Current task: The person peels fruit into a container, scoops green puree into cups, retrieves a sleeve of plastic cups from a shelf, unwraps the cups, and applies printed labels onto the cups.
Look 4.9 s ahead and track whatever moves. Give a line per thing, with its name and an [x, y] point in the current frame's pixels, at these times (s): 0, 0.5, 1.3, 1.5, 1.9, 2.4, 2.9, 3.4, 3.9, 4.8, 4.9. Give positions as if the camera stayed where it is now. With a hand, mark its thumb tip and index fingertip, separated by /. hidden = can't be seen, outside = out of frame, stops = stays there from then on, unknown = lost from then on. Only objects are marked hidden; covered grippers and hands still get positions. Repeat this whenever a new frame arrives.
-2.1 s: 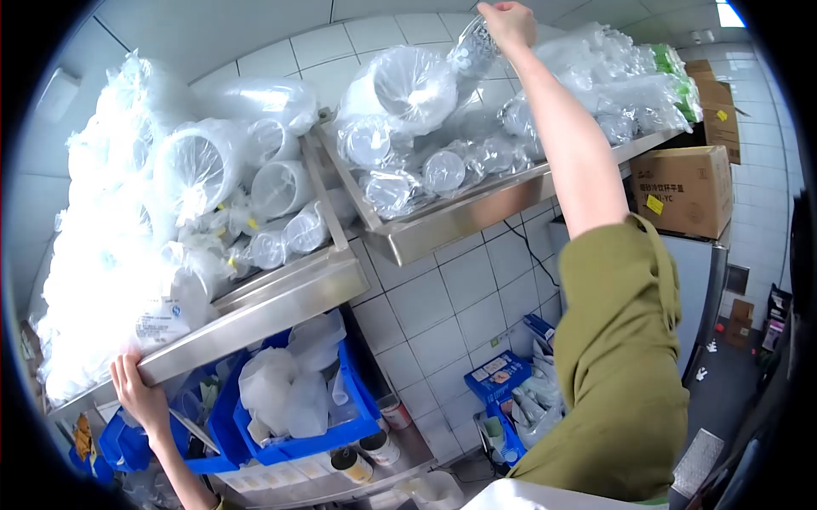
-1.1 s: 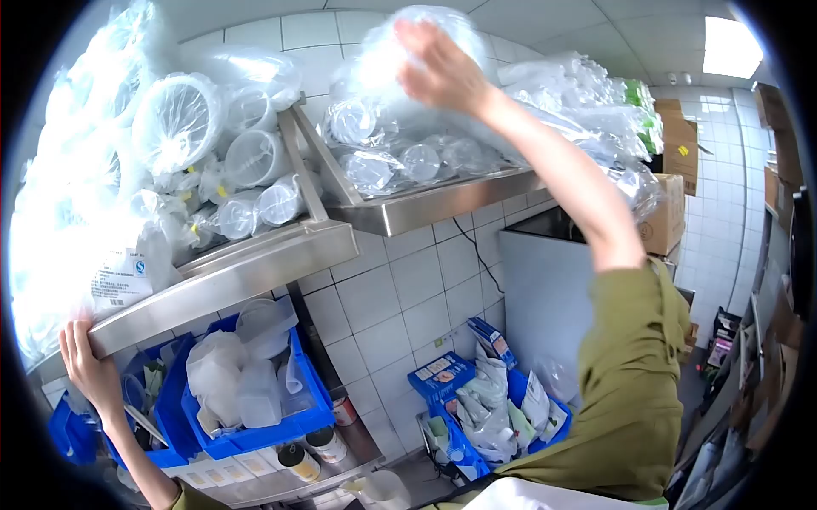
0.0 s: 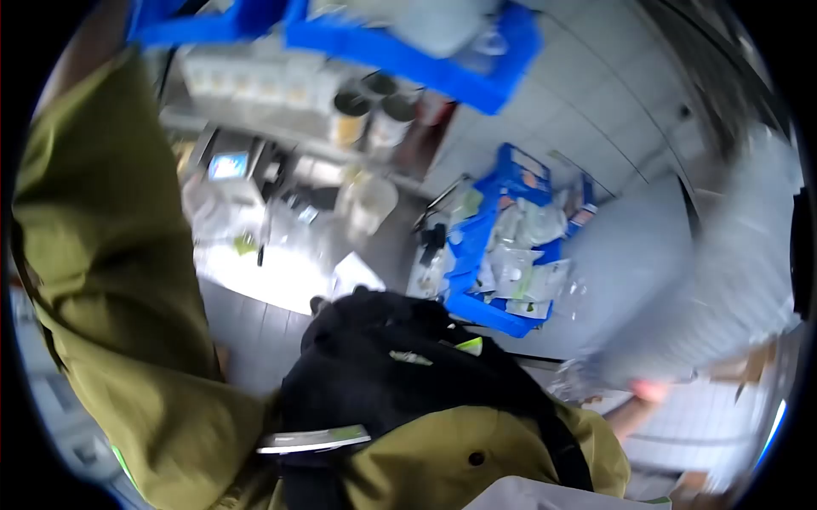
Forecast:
long wrapped sleeve of printed plastic cups: [599, 226] [331, 196] [253, 326] [262, 345] [262, 350] [205, 389] [252, 385] [216, 386] [185, 397] [128, 277] [131, 273]
clear printed plastic cup: hidden hidden hidden hidden hidden hidden hidden hidden [170, 268] [139, 244] [135, 240]

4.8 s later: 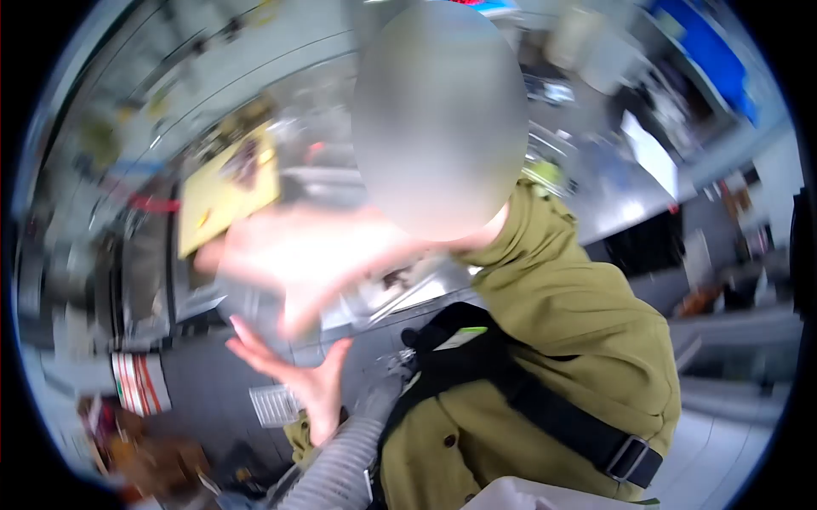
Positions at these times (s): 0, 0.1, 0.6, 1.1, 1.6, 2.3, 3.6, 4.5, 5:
long wrapped sleeve of printed plastic cups: [342, 459] [364, 445] [387, 461] outside [144, 489] [96, 453] [103, 483] hidden hidden
clear printed plastic cup: [365, 316] [317, 323] [332, 372] [150, 452] [101, 448] [78, 438] hidden hidden hidden
clear square tub of green puree: [546, 166] [545, 165] [542, 162] [250, 194] [120, 363] [95, 392] [121, 484] hidden hidden
long-handled metal ladle: [514, 180] [513, 181] [509, 186] [269, 276] [131, 381] [102, 401] [122, 482] outside hidden
left hand: [333, 333]/[248, 325] [364, 332]/[263, 307] [368, 395]/[269, 361] [205, 454]/[180, 442] [128, 450]/[132, 451] [94, 445]/[100, 451] [105, 483]/[113, 493] unknown
right hand: [286, 311]/[223, 248] [378, 333]/[307, 232] [575, 173]/[574, 180] [274, 186]/[278, 194] [109, 353]/[111, 352] [88, 385]/[89, 385] [113, 476]/[114, 476] unknown

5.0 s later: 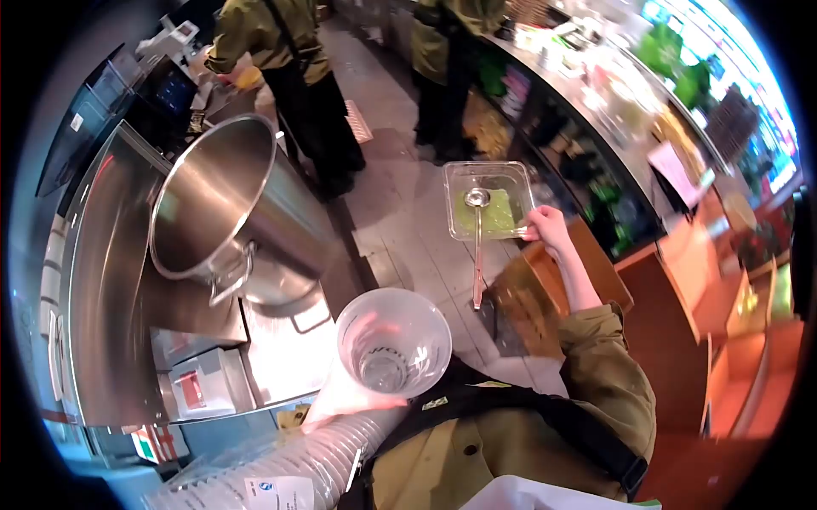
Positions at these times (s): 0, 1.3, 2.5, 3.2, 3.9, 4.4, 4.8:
long wrapped sleeve of printed plastic cups: [287, 472] [328, 4] [286, 2] [274, 9] [267, 2] outside outside
clear printed plastic cup: [392, 347] [326, 20] [266, 18] stops
clear square tub of green puree: [489, 200] [357, 25] [256, 40] [253, 40] [253, 40] hidden hidden
long-handled metal ladle: [479, 245] [349, 35] [267, 37] [259, 28] [259, 32] hidden hidden
left hand: [409, 362]/[373, 288] [329, 8]/[306, 14] [272, 12]/[263, 15] [269, 19]/[260, 25] [261, 15]/[255, 19] outside outside
right hand: [531, 211]/[530, 216] [370, 17]/[370, 20] [253, 30]/[252, 32] [259, 25]/[257, 26] [271, 25]/[273, 24] [309, 2]/[312, 5] outside

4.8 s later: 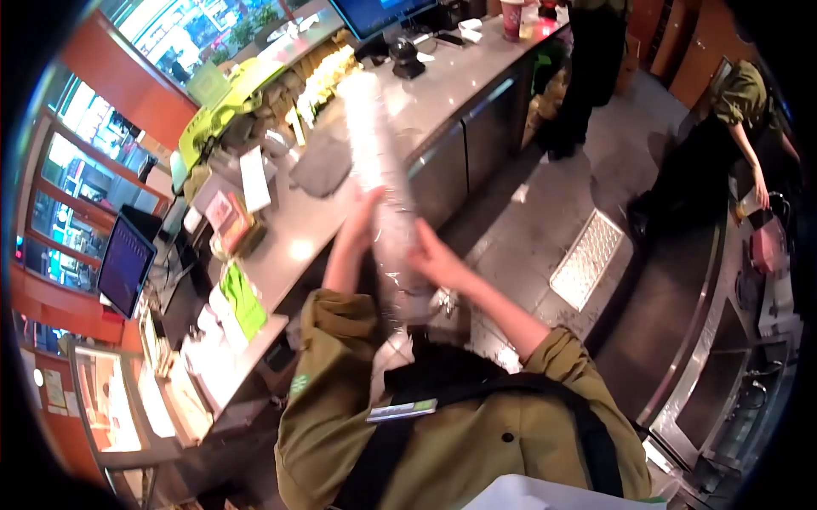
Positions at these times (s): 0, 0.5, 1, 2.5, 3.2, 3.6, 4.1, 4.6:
long wrapped sleeve of printed plastic cups: [386, 198] [329, 127] hidden hidden hidden hidden hidden hidden
clear printed plastic cup: [662, 485] [662, 485] [662, 485] [662, 485] [665, 494] [663, 493] [684, 477] [693, 481]
left hand: [383, 189]/[381, 177] [325, 155]/[315, 118] [624, 382]/[628, 379] [674, 489]/[677, 486] [658, 494]/[686, 480] [651, 493]/[683, 486] [673, 477]/[697, 471] [684, 478]/[705, 475]
right hand: [402, 252]/[413, 217] [376, 196]/[372, 175] [596, 422]/[598, 418] outside outside outside outside outside

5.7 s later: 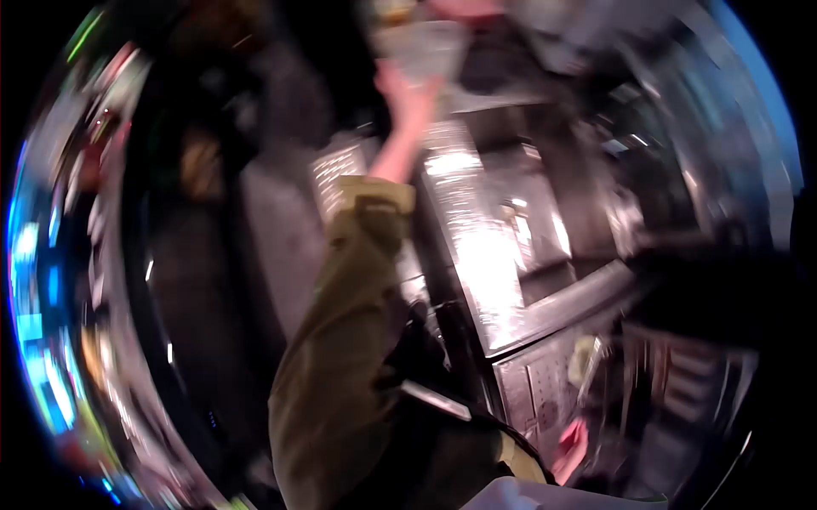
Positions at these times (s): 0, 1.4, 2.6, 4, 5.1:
long wrapped sleeve of printed plastic cups: hidden [100, 464] hidden hidden [74, 423]
left hand: [439, 81]/[388, 60] [105, 476]/[101, 478] unknown
right hand: [584, 425]/[583, 421] [109, 458]/[92, 455] unknown

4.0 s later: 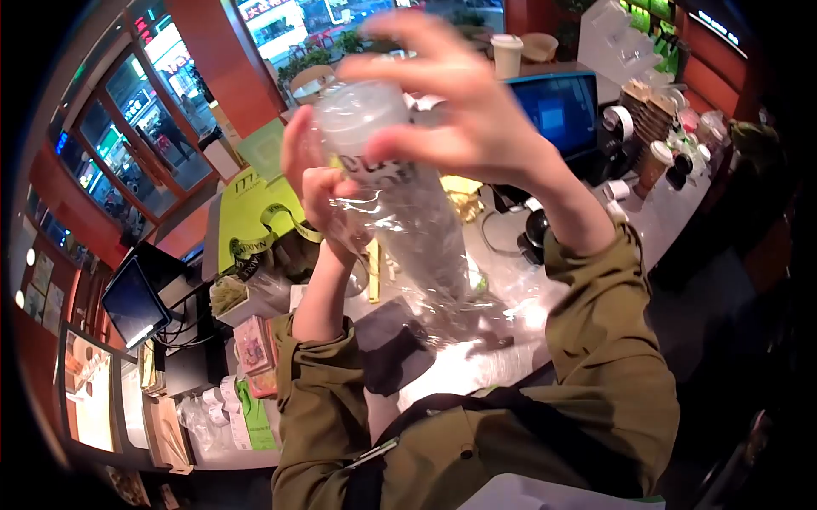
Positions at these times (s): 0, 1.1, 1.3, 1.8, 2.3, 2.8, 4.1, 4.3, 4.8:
long wrapped sleeve of printed plastic cups: [408, 217] [347, 235] [260, 319] [221, 390] hidden hidden hidden hidden hidden
clear printed plastic cup: hidden hidden hidden [170, 356] outside outside hidden hidden hidden
left hand: [362, 182]/[344, 165] [340, 211]/[284, 171] [237, 334]/[196, 305] [277, 400]/[195, 362] unknown
right hand: [378, 148]/[368, 90] [402, 141]/[425, 81] [443, 324]/[435, 289] [160, 393]/[151, 326] unknown

